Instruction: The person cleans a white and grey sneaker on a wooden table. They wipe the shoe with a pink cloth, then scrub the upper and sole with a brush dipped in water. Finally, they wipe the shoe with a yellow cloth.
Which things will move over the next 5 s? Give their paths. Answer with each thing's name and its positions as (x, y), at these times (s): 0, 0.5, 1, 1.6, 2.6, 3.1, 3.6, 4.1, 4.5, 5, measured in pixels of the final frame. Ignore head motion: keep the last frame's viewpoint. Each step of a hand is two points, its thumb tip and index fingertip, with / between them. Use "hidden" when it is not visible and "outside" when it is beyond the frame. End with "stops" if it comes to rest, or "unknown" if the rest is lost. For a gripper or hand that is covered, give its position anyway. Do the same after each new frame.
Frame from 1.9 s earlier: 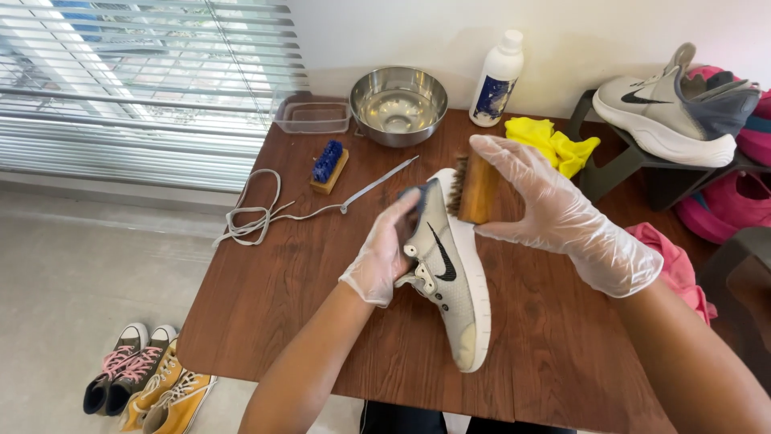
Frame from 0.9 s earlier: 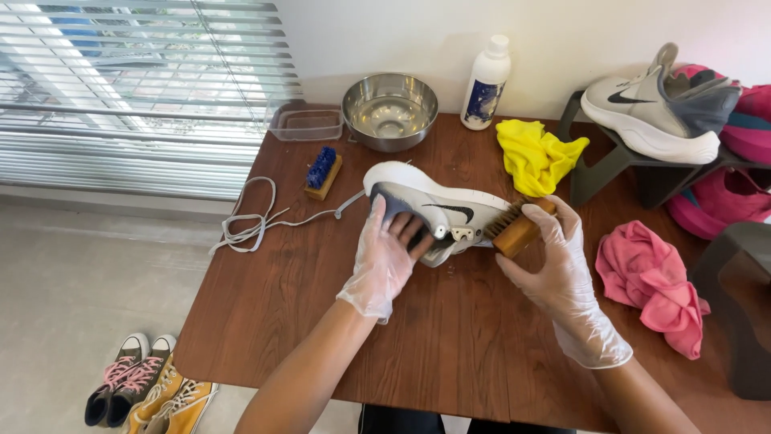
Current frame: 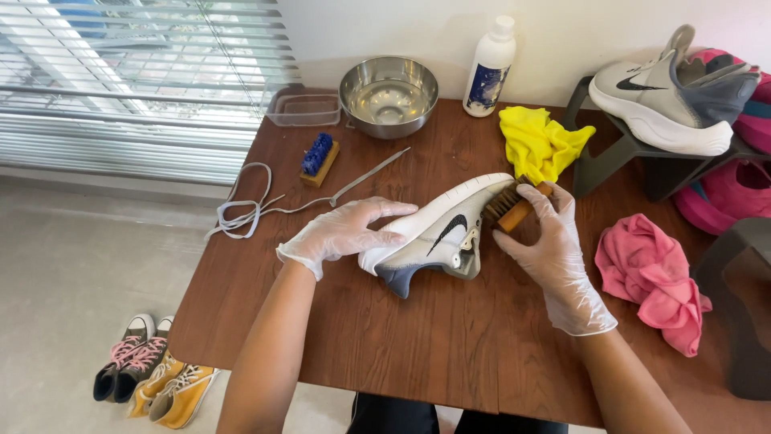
white and grey sneaker: (436, 234) (436, 234) (442, 226) (442, 216) stops
wooden brush with brown bristles: (517, 204) (497, 196) (473, 206) (433, 247) (424, 260) (460, 228) (463, 218) (461, 219) (423, 259) (421, 256)
left hand: (406, 242)/(413, 210) (409, 256)/(419, 214) (404, 285)/(423, 213) (416, 277)/(426, 205) (401, 288)/(419, 206) (399, 287)/(422, 209) (403, 283)/(422, 208) (402, 284)/(421, 209) (404, 278)/(416, 205) (409, 281)/(423, 205)
right hand: (493, 238)/(521, 187) (478, 230)/(524, 182) (462, 222)/(480, 182) (422, 275)/(428, 229) (411, 295)/(414, 255) (442, 255)/(456, 210) (446, 244)/(471, 201) (445, 243)/(473, 228) (411, 290)/(432, 256) (407, 296)/(424, 264)

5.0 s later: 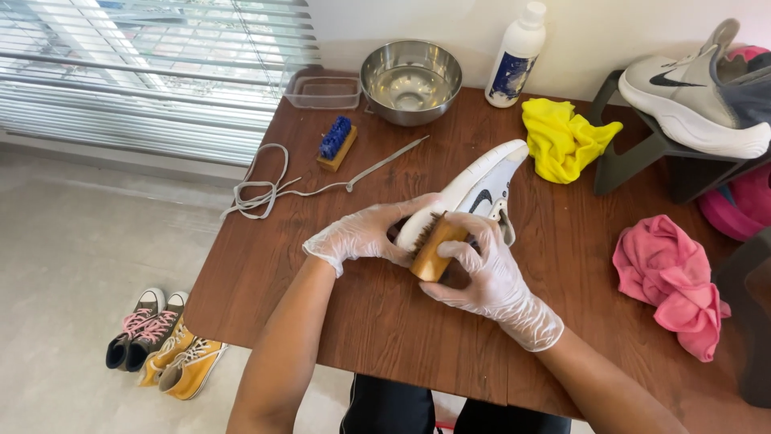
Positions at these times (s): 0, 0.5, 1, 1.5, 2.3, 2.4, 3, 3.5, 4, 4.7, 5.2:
wooden brush with brown bristles: (436, 246) (447, 237) (467, 223) (498, 206) (448, 245) (484, 220) (491, 224) (461, 232) (442, 248) (445, 233) (489, 203)
right hand: (419, 285)/(439, 253) (430, 267)/(455, 236) (443, 248)/(469, 221) (476, 227)/(506, 206) (431, 274)/(454, 242) (463, 240)/(490, 215) (471, 241)/(505, 222) (443, 250)/(461, 213) (423, 278)/(433, 235) (426, 271)/(456, 239) (462, 234)/(500, 211)

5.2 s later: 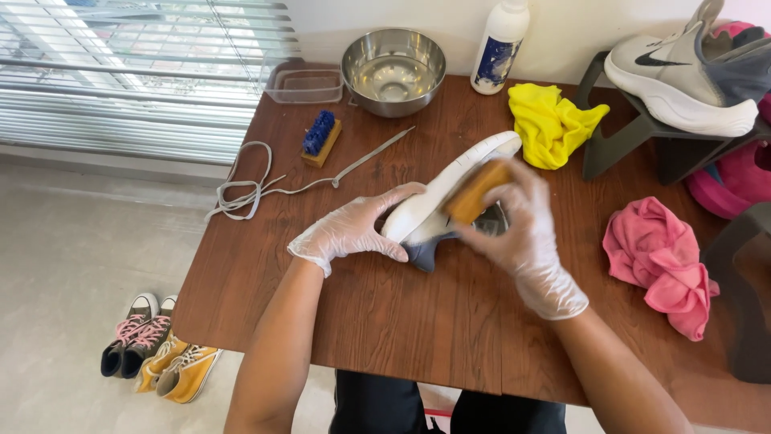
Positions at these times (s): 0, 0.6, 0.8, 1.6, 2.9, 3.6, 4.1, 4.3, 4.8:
wooden brush with brown bristles: (477, 193) (462, 199) (522, 151) (474, 197) (431, 235) (422, 243) (445, 238) (506, 185) (469, 189)
right hand: (451, 226)/(488, 201) (437, 228)/(473, 203) (501, 174)/(541, 167) (452, 222)/(489, 208) (413, 272)/(446, 241) (413, 283)/(442, 252) (439, 281)/(463, 244) (484, 214)/(522, 195) (449, 215)/(480, 207)

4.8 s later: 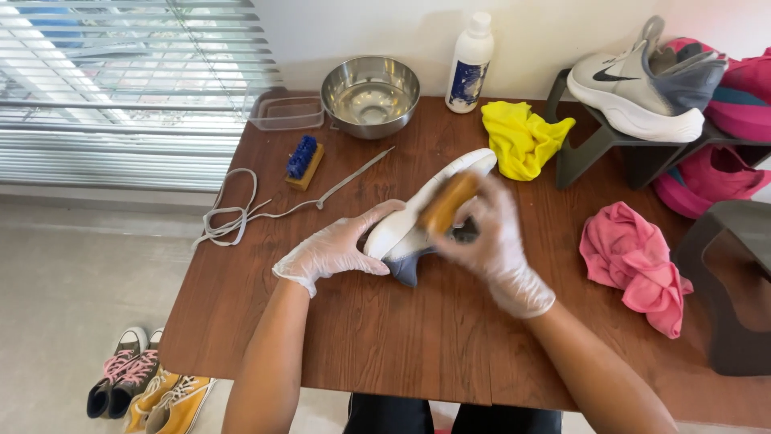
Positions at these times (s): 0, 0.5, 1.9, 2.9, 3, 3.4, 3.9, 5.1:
white and grey sneaker: (426, 217) (420, 212) (383, 203) (383, 241) (382, 238) (382, 235) (384, 226) (378, 238)
wooden brush with brown bristles: (447, 203) (431, 219) (521, 170) (447, 253) (468, 208) (472, 203) (442, 262) (431, 195)
left hand: (389, 281)/(401, 207) (380, 272)/(393, 199) (384, 239)/(376, 237) (402, 240)/(388, 250) (398, 239)/(393, 244) (394, 229)/(398, 228) (395, 223)/(393, 231) (416, 278)/(401, 268)
right hand: (430, 229)/(459, 220) (419, 253)/(446, 238) (506, 195)/(536, 189) (443, 291)/(470, 267) (459, 239)/(489, 225) (463, 234)/(498, 223) (438, 304)/(463, 277) (419, 229)/(444, 185)

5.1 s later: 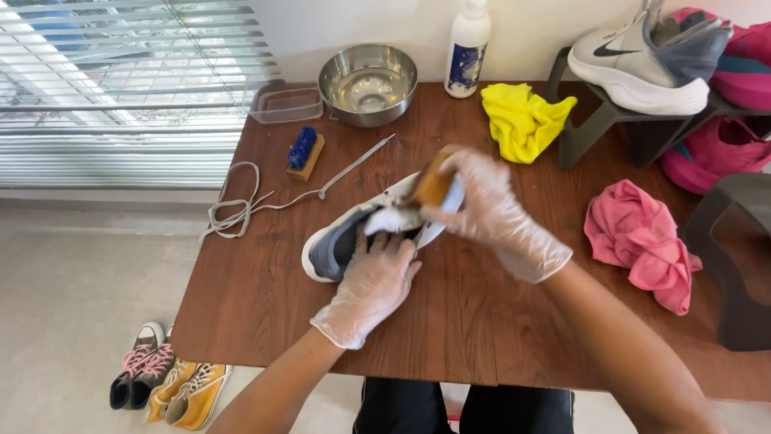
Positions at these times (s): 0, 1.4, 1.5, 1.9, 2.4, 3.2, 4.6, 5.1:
white and grey sneaker: (381, 225) (382, 218) (384, 219) (393, 216) (391, 215) (397, 214) (384, 224) (384, 224)
wooden brush with brown bristles: (432, 181) (439, 223) (428, 250) (412, 241) (416, 247) (462, 165) (423, 221) (295, 168)
left hand: (419, 264)/(404, 255) (400, 212)/(397, 213) (399, 205)/(395, 207) (418, 194)/(415, 193) (419, 198)/(413, 198) (405, 209)/(395, 186) (373, 237)/(353, 195) (308, 187)/(267, 138)
right hand: (421, 215)/(445, 171) (428, 257)/(454, 223) (429, 289)/(450, 254) (406, 281)/(433, 246) (412, 285)/(432, 249) (451, 181)/(470, 155) (409, 245)/(423, 202) (409, 238)/(425, 175)

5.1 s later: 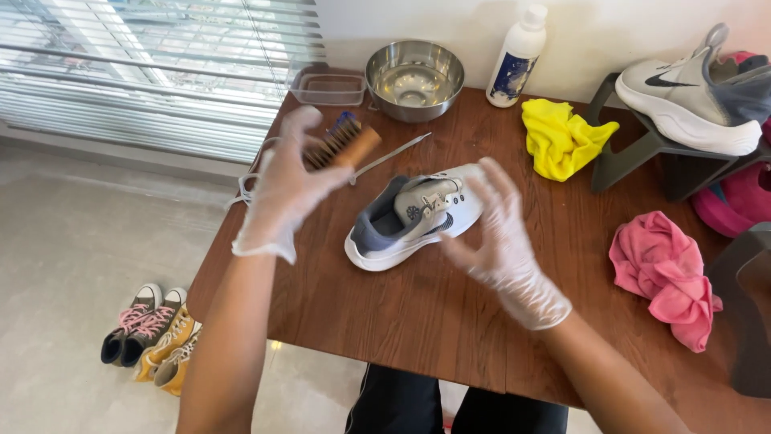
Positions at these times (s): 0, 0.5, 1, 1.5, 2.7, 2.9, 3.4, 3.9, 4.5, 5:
white and grey sneaker: (414, 217) (414, 217) (423, 214) (420, 210) (441, 213) (447, 224) (441, 215) (437, 216) (441, 221) (437, 227)
wooden brush with brown bristles: (343, 147) (296, 143) (300, 149) stops
yellow cloth: (565, 137) (565, 137) (549, 137) (496, 172) (594, 182) (586, 158) (428, 199) (473, 176) (510, 217) (499, 204)
left hand: (352, 168)/(317, 114) (303, 162)/(282, 134) (413, 223)/(403, 211) (431, 220)/(418, 226) (432, 252)/(448, 248) (457, 261)/(482, 236) (403, 252)/(433, 245) (441, 236)/(440, 233) (443, 231)/(435, 231) (450, 205)/(449, 205)
right hand: (440, 233)/(469, 173) (544, 182)/(557, 157) (535, 159)/(562, 129) (479, 187)/(507, 146) (624, 193)/(605, 149) (593, 183)/(610, 139) (393, 208)/(416, 209) (485, 198)/(460, 166) (520, 244)/(498, 196) (491, 207)/(494, 175)

